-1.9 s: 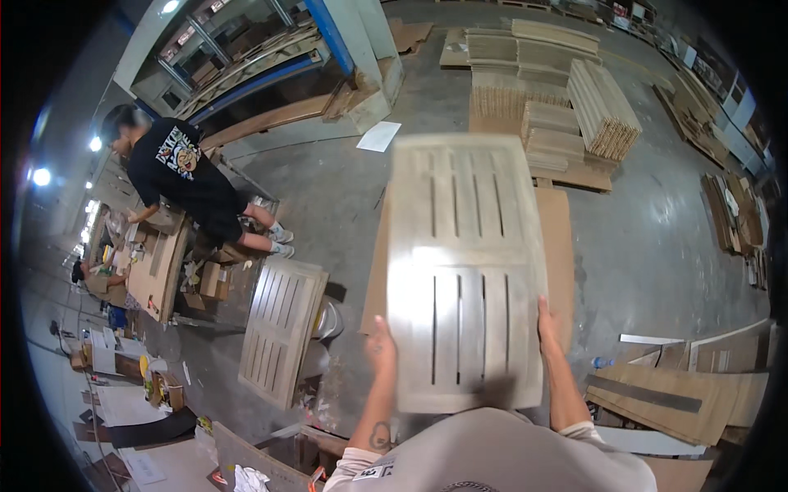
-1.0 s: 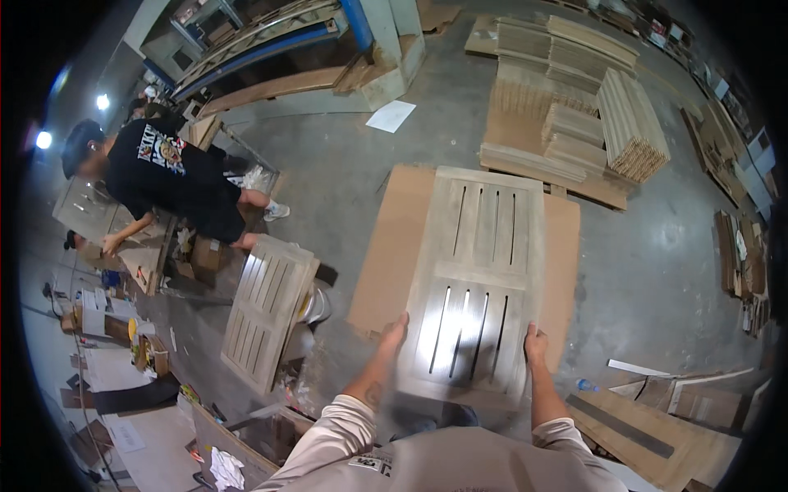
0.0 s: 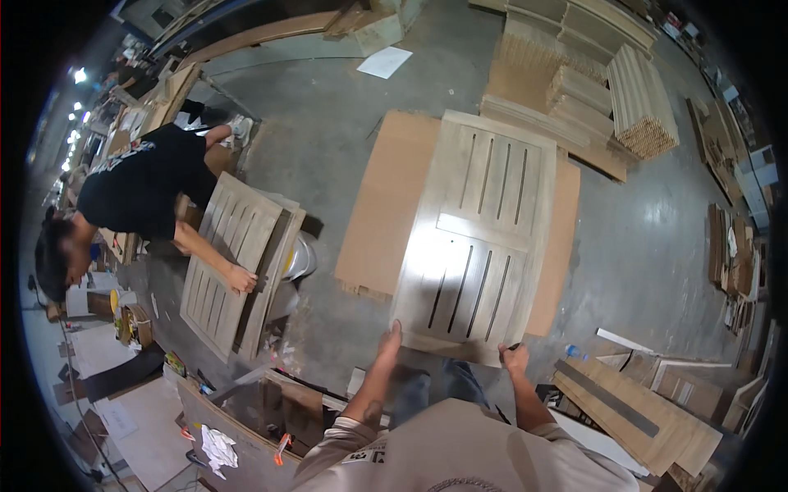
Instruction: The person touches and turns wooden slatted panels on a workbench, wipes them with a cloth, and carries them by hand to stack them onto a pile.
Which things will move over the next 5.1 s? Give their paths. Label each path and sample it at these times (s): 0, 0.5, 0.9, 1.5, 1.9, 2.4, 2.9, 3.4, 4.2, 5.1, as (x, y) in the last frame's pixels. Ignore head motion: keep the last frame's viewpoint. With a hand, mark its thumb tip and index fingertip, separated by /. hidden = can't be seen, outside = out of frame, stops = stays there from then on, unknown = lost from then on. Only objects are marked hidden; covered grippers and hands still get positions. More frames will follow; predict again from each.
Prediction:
slatted wooden panel: (481, 235) (477, 231) (478, 225) (478, 220) (475, 224) (477, 226) (477, 227) (477, 226) (472, 236) (462, 222)
left hand: (396, 318)/(393, 326) (417, 233)/(404, 235) (418, 241)/(408, 244) (419, 241)/(407, 245) (419, 241)/(406, 246) (420, 240)/(408, 245) (420, 242)/(408, 247) (423, 241)/(411, 247) (424, 236)/(410, 236) (338, 428)/(342, 424)
right hand: (502, 345)/(516, 347) (498, 209)/(508, 196) (461, 143)/(462, 124) (464, 139)/(457, 127) (469, 112)/(474, 117) (459, 125)/(471, 120) (460, 127)/(470, 117) (464, 132)/(471, 119) (440, 237)/(437, 219) (351, 255)/(359, 252)

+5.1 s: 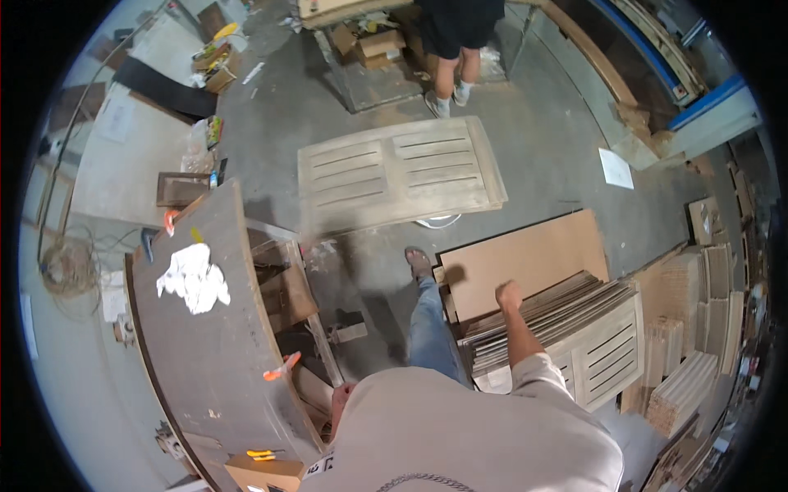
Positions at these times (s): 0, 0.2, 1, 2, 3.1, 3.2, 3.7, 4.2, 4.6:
slatted wooden panel: (392, 171) (392, 171) (401, 176) (415, 167) (217, 329) (213, 339) (198, 379) (202, 369) (211, 370)
left hand: (348, 387)/(353, 385) (339, 369)/(341, 375) (331, 328)/(336, 339) (397, 211)/(401, 210) (228, 393)/(230, 379) (224, 396)/(229, 382) (253, 413)/(251, 428) (258, 413)/(247, 421) (264, 413)/(255, 417)
right hand: (504, 287)/(507, 290) (493, 240)/(506, 246) (481, 212)/(480, 222) (554, 251)/(543, 250) (252, 273)/(263, 259) (250, 290)/(257, 282) (252, 362)/(268, 359) (246, 325)/(239, 311) (250, 325)/(233, 310)

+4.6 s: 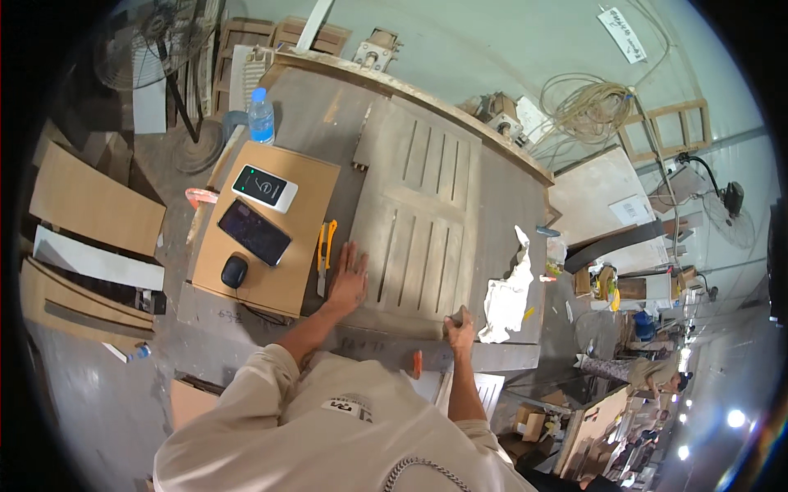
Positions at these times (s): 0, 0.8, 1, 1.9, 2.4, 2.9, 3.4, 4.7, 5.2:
slatted wooden panel: (421, 207) (419, 210) (416, 205) (418, 207) (417, 207) (420, 209) (422, 210) (423, 206) (442, 211)
left hand: (365, 275)/(364, 253) (388, 172)/(363, 151) (382, 171)/(359, 151) (382, 172)/(361, 152) (381, 173)/(360, 152) (383, 173)/(364, 152) (385, 171)/(361, 150) (355, 229)/(328, 228) (357, 211)/(327, 213)
right hand: (446, 319)/(465, 307) (463, 219)/(480, 213) stops

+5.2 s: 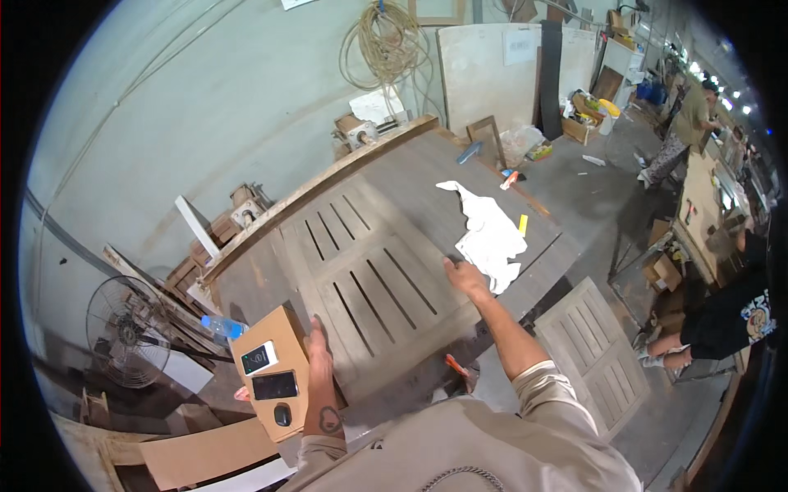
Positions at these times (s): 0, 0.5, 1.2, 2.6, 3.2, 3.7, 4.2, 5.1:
slatted wooden panel: (359, 256) (324, 229) (390, 371) (355, 308) (361, 267) (449, 221) (572, 336) outside
left hand: (318, 316)/(314, 333) (298, 322)/(308, 316) (253, 292)/(271, 268) (274, 316)/(290, 295) (298, 288)/(298, 286) (251, 140)/(285, 129) outside/(584, 401) outside
right hand: (450, 264)/(462, 276) (485, 298)/(496, 312) (529, 297)/(554, 268) (536, 276)/(528, 273) (553, 257)/(533, 236) (678, 192)/(653, 152) (711, 296)/(707, 275) outside

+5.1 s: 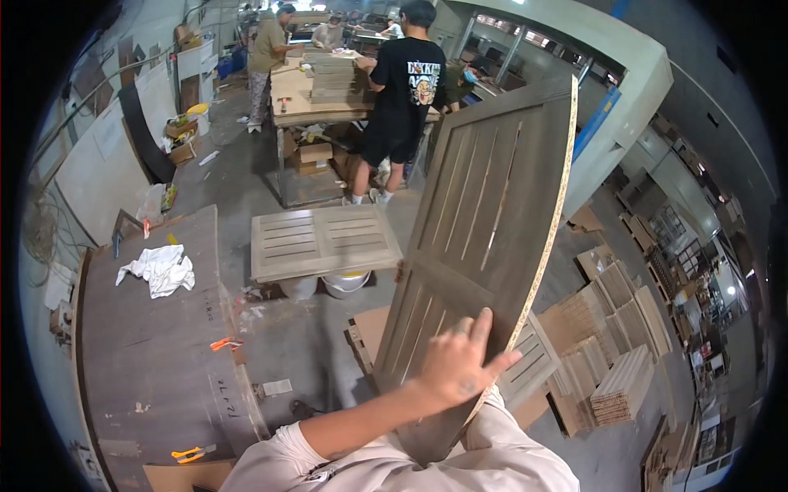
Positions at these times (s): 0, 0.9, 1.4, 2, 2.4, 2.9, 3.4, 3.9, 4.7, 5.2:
slatted wooden panel: (458, 285) (510, 322) (501, 359) (506, 367) (500, 363) (490, 361) (482, 342) (482, 342) (482, 342) hidden
slatted wooden panel: (321, 240) (321, 240) (321, 240) (321, 240) (321, 240) (321, 240) (321, 240) (321, 240) (323, 222) (325, 189)
left hand: (504, 346)/(478, 311) (411, 294)/(413, 307) (448, 318)/(434, 320) (433, 347)/(421, 360) (428, 359)/(415, 360) (418, 379)/(402, 378) (285, 322)/(280, 327) (268, 272)/(261, 279) (316, 231)/(308, 223) (338, 176)/(330, 178)
right hand: (487, 247)/(475, 237) (570, 379)/(568, 368) (529, 419)/(521, 420) (509, 424)/(503, 427) (499, 425)/(504, 432) (473, 431)/(477, 437) (409, 358)/(424, 363) (375, 307)/(385, 314) (322, 286)/(320, 298) (347, 267)/(343, 275)

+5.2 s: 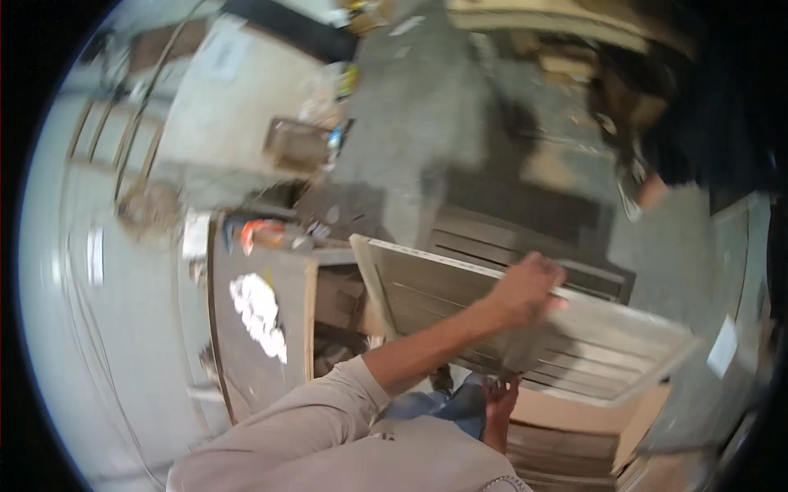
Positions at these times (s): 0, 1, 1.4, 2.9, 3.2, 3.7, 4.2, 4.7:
slatted wooden panel: (517, 326) (187, 416) (199, 413) (175, 459) (176, 433) (214, 367) (235, 379) (246, 371)
left hand: (566, 306)/(556, 282) (186, 451)/(186, 446) (205, 449)/(208, 444) (145, 460)/(147, 451) (179, 448)/(180, 438) (246, 422)/(260, 420) (256, 424)/(276, 424) (261, 415)/(281, 415)
right hand: (514, 375)/(508, 369) (164, 369)/(165, 354) (181, 366)/(180, 354) (114, 448)/(107, 429) (110, 391)/(102, 378) (236, 339)/(245, 332) (257, 344)/(272, 336) (271, 339)/(284, 330)

